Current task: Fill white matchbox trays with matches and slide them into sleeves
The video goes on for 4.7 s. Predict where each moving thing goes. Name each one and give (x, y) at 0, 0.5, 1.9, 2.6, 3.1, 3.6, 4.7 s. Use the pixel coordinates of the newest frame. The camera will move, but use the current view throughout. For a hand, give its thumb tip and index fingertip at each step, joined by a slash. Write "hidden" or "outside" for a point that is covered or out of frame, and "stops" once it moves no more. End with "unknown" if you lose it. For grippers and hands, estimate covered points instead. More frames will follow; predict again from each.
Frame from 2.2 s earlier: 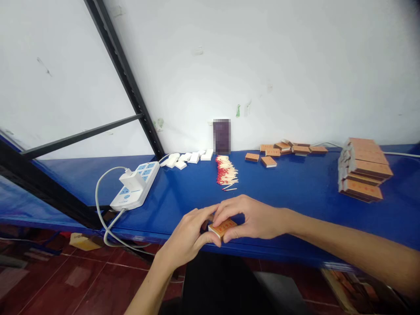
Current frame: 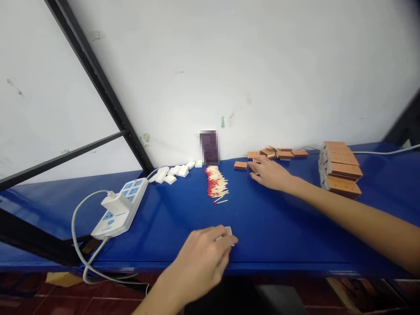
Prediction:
white matchbox tray: (227, 232) (223, 246) stops
left hand: (227, 248)/(240, 245) (208, 229)/(203, 247) (210, 236)/(210, 245) (211, 237)/(210, 246) (211, 236)/(209, 245) (212, 237)/(212, 244) (212, 237)/(212, 242)
right hand: (251, 173)/(249, 169) (236, 204)/(228, 201) (224, 200)/(218, 200) (223, 201)/(222, 204) (222, 203)/(222, 207) (223, 205)/(221, 208) (226, 198)/(226, 202)

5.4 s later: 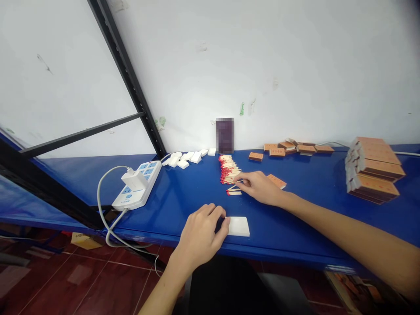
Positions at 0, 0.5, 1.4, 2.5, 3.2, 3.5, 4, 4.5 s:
right hand: (236, 183)/(234, 185) (236, 180)/(238, 184) (241, 184)/(242, 187) (236, 186)/(238, 191) (237, 190)/(240, 195) (233, 194)/(237, 192) stops

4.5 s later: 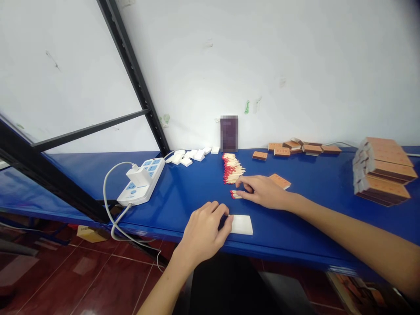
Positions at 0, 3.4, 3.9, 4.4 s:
right hand: (235, 193)/(240, 190) (243, 188)/(246, 192) (238, 197)/(234, 193) (239, 196)/(240, 201)

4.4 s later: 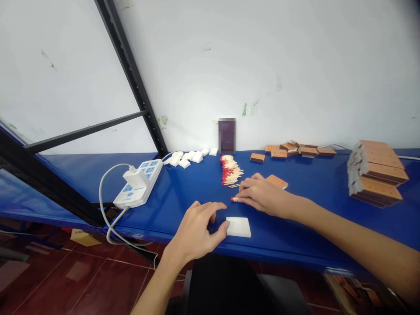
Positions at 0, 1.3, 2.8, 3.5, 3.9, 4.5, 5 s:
white matchbox tray: (238, 227) (240, 232) (235, 221) (228, 212) (229, 216) stops
small bunch of red-tipped matches: (237, 199) (236, 196) (237, 195) (231, 205) (228, 216) stops
left hand: (225, 223)/(228, 210) (230, 228)/(239, 215) (233, 231)/(232, 214) (228, 219)/(226, 207) (233, 224)/(227, 211) (232, 224)/(230, 209) (231, 223)/(232, 214)
right hand: (237, 198)/(238, 203) (237, 196)/(234, 198) (239, 195)/(242, 198) (234, 207)/(231, 208) (232, 217)/(226, 220) (234, 217)/(236, 223) (234, 213)/(239, 218)

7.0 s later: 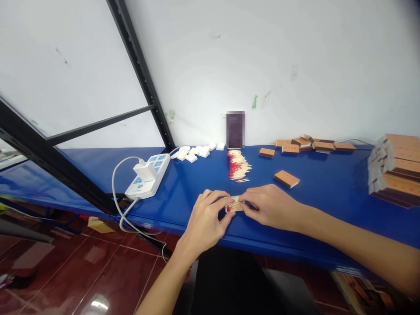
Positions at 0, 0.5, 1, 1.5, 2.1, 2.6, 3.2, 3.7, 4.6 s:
small bunch of red-tipped matches: (235, 208) (240, 213) stops
left hand: (232, 209)/(236, 203) (240, 217)/(240, 205) stops
right hand: (243, 203)/(241, 207) (250, 182)/(244, 180) (248, 183)/(248, 187) (245, 183)/(236, 179) (244, 184)/(237, 178) (248, 187)/(242, 184) (249, 184)/(238, 182) (244, 186)/(242, 187) (243, 178)/(241, 180)

